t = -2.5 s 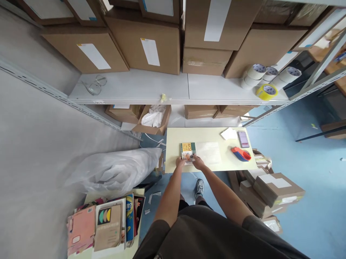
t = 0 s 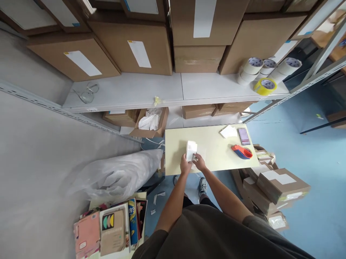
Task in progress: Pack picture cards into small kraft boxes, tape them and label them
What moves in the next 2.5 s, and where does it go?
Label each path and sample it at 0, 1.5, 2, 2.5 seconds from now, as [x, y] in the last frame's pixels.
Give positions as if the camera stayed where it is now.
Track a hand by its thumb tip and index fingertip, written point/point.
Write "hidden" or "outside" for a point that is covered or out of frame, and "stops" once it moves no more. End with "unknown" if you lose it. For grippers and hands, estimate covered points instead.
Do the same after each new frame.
white foam wrapping sheet: [192, 152] [179, 143] [171, 140] [175, 143]
pack of picture cards: [191, 151] [179, 143] [171, 140] [175, 143]
left hand: [189, 162]/[186, 153] [178, 153]/[175, 146] [166, 153]/[163, 146] [161, 184]/[153, 177]
right hand: [193, 160]/[193, 154] [187, 144]/[186, 143] [178, 143]/[179, 139] [173, 164]/[170, 153]

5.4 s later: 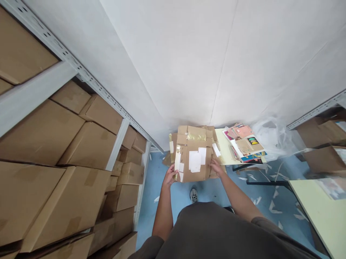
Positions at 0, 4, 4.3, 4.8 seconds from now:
small kraft box with white labels: [195, 157] outside outside outside
left hand: [179, 170]/[178, 164] outside outside outside

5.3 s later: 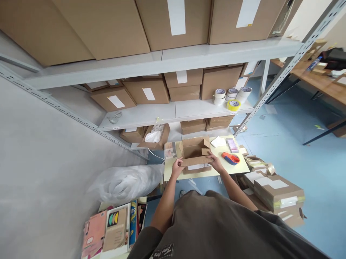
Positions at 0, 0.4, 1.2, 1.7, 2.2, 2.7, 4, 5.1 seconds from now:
left hand: [186, 165]/[183, 162] [183, 167]/[184, 164] [188, 165]/[186, 160] [188, 166]/[186, 154] [188, 160]/[187, 155] [189, 160]/[181, 150] [193, 158]/[191, 155] [187, 152]/[182, 148]
right hand: [206, 162]/[207, 157] [204, 163]/[205, 162] [206, 161]/[207, 149] [205, 160]/[206, 148] [204, 160]/[204, 148] [206, 156]/[208, 147] [209, 157]/[212, 148] [208, 159]/[208, 150]

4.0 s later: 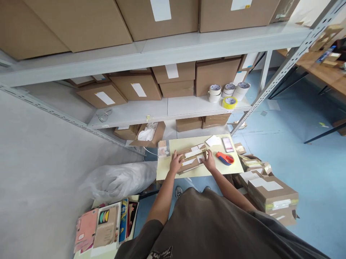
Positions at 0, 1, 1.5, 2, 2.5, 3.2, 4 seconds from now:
red and blue tape dispenser: [225, 158] [225, 158] [222, 156] [221, 158] [215, 152] [197, 154] [196, 153]
left hand: [184, 159]/[183, 156] [179, 153]/[174, 148] [178, 151]/[176, 147] [180, 151]/[176, 147] [180, 152]/[177, 148] [181, 153]/[174, 147] [187, 162]/[182, 153]
right hand: [201, 158]/[205, 148] [201, 160]/[201, 151] [223, 154]/[227, 144] [222, 163]/[222, 159] [217, 155]/[217, 152] [195, 159]/[198, 156] [195, 158]/[199, 156]

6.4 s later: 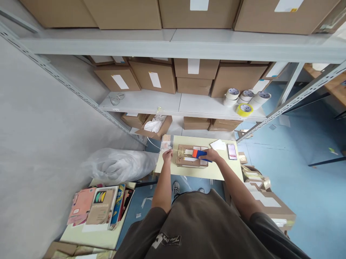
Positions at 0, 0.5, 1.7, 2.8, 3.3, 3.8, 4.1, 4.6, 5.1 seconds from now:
small kraft box with white labels: [192, 156] hidden [195, 155] [195, 156] [193, 153] [192, 149] [196, 146] [197, 149] [198, 153]
red and blue tape dispenser: [201, 155] [200, 156] [221, 159] [225, 167] stops
right hand: [198, 158]/[203, 156] [197, 159]/[202, 157] [215, 161]/[221, 159] [207, 154]/[207, 155] unknown

